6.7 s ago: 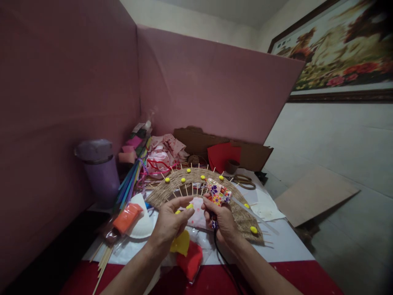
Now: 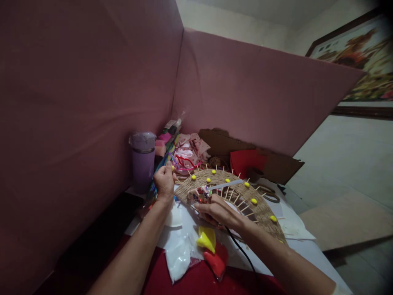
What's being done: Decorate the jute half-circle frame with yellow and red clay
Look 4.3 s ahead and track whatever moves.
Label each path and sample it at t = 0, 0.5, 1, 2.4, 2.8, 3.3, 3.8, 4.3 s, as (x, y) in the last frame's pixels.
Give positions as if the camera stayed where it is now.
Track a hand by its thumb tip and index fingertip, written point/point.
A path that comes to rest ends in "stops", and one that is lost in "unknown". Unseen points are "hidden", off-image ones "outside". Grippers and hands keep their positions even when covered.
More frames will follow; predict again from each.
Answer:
floral-patterned glue gun: (202, 196) (208, 193) (225, 192) (305, 239) (312, 246) stops
small yellow clay ball: hidden (176, 169) hidden hidden (187, 187) (194, 188) (189, 195) (187, 195)
right hand: (197, 205)/(210, 221) (198, 198)/(208, 214) (215, 192)/(218, 202) (322, 248)/(303, 226) (258, 216)/(251, 213) (196, 188)/(195, 190) (192, 195)/(190, 196) (190, 197)/(190, 198)

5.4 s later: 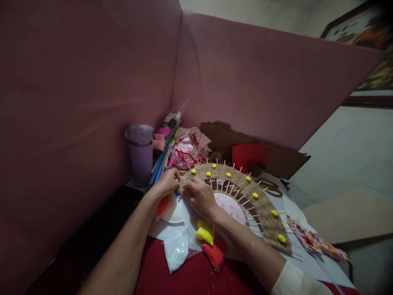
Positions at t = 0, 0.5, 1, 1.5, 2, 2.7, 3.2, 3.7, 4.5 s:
left hand: (176, 185)/(179, 180) (184, 183)/(182, 173) (183, 184)/(185, 173) (182, 185)/(186, 174) (184, 185)/(184, 179) stops
right hand: (189, 191)/(185, 191) (198, 196)/(187, 192) (197, 198)/(187, 194) (200, 199)/(187, 191) (197, 199)/(186, 192) (197, 199)/(187, 194) (201, 198)/(189, 193) (197, 198)/(187, 195) (197, 194)/(190, 190)

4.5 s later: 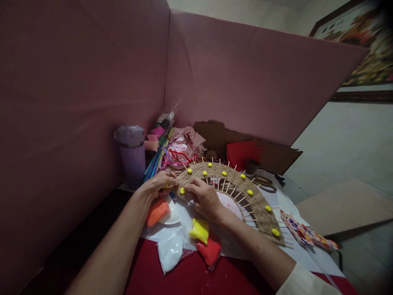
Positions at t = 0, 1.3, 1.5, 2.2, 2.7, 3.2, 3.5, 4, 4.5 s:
right hand: (191, 194)/(184, 190) (185, 192)/(187, 192) (183, 192)/(185, 193) (184, 193)/(181, 190) (181, 193)/(181, 191) (180, 188)/(181, 189) (192, 188)/(189, 190) (193, 199)/(186, 197) (193, 201)/(186, 197)

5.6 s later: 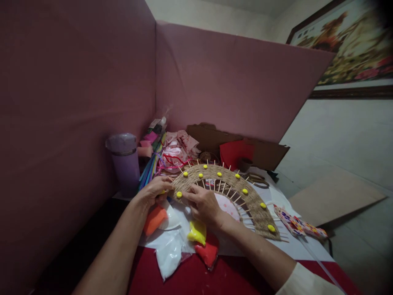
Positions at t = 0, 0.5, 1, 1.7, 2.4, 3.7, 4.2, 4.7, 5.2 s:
jute half-circle frame: (219, 179) (219, 179) (223, 178) (224, 180) (222, 180) (225, 181) (227, 180) (226, 179) (225, 177)
left hand: (177, 187)/(178, 183) (178, 186)/(177, 185) (171, 173)/(169, 178) (180, 194)/(178, 192) (166, 186)/(167, 186) (181, 186)/(177, 189) (184, 189)/(179, 189) (179, 185)/(177, 192) (180, 183)/(176, 191)
right hand: (189, 201)/(180, 198) (190, 199)/(181, 193) (224, 201)/(215, 192) (219, 209)/(212, 204) (220, 211)/(211, 203) (214, 214)/(209, 207) stops

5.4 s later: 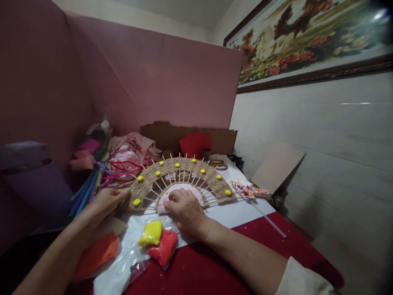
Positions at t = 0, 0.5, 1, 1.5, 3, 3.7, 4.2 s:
jute half-circle frame: (177, 170) (177, 173) (177, 173) (176, 173) (173, 176) stops
left hand: (133, 191)/(129, 204) (129, 192)/(122, 207) (127, 196)/(121, 207) (133, 197)/(126, 203) (136, 201)/(129, 202) (132, 203)/(127, 201) (132, 203)/(125, 200)
right hand: (173, 214)/(166, 208) (170, 210)/(166, 211) (169, 211)/(166, 212) (169, 211)/(167, 212) (138, 208)/(138, 206) (145, 200)/(137, 203) (142, 200)/(136, 203)

